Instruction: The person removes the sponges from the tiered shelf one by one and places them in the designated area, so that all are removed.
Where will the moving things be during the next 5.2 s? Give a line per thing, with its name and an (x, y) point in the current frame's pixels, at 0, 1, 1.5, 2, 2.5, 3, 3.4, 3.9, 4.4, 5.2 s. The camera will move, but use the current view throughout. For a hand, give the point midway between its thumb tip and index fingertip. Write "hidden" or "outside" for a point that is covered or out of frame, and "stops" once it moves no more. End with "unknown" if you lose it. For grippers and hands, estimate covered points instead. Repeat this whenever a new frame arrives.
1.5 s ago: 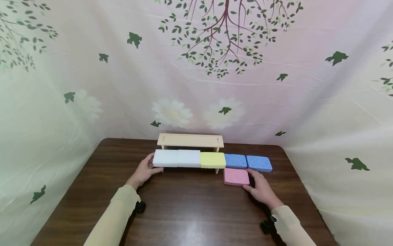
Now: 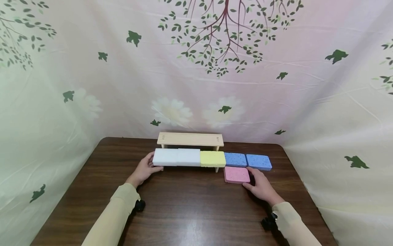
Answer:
yellow sponge: (212, 159) (212, 159) (212, 159) (212, 159) (213, 159) (213, 159) (214, 159) (217, 160) (223, 168) (232, 164)

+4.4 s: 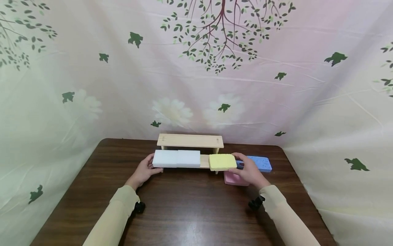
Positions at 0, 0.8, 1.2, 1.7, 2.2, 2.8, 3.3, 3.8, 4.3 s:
yellow sponge: (223, 162) (232, 158) (236, 156) (241, 158) (248, 161) (255, 163) (260, 164) stops
right hand: (233, 163) (242, 159) (246, 158) (252, 160) (259, 162) (267, 165) (272, 166) stops

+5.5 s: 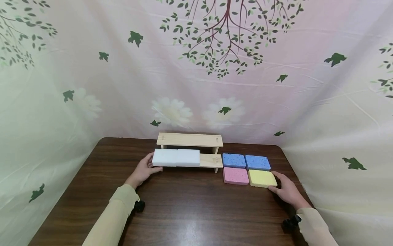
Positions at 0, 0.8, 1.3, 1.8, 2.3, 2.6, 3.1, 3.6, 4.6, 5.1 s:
right hand: (276, 182) (269, 170) (245, 162) (226, 162) (211, 161) (206, 160) (202, 159) (200, 158) (200, 158) (204, 159)

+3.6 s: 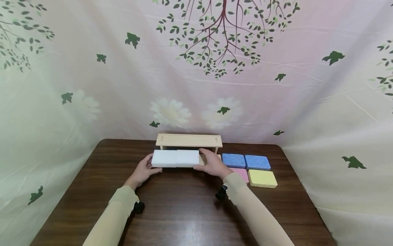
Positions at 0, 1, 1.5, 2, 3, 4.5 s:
white sponge: (188, 159) (188, 158) (192, 159) (194, 160) (207, 163) (227, 179)
right hand: (199, 158) (199, 158) (203, 160) (204, 160) (218, 165) (238, 182)

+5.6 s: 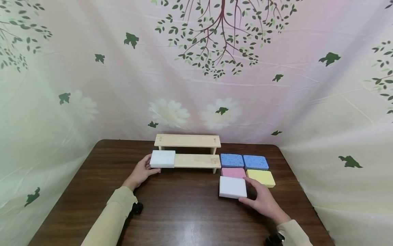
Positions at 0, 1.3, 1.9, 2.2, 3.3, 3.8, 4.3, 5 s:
white sponge: (233, 187) (235, 192) (231, 190) (230, 190) (236, 193) (237, 194) stops

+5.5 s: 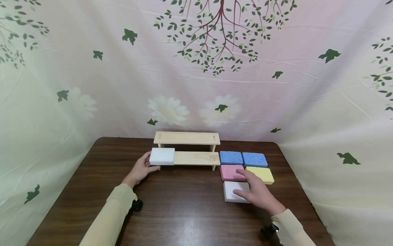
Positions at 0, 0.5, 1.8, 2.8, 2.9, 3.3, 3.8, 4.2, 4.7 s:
right hand: (238, 182) (219, 173) (186, 159) (176, 157) stops

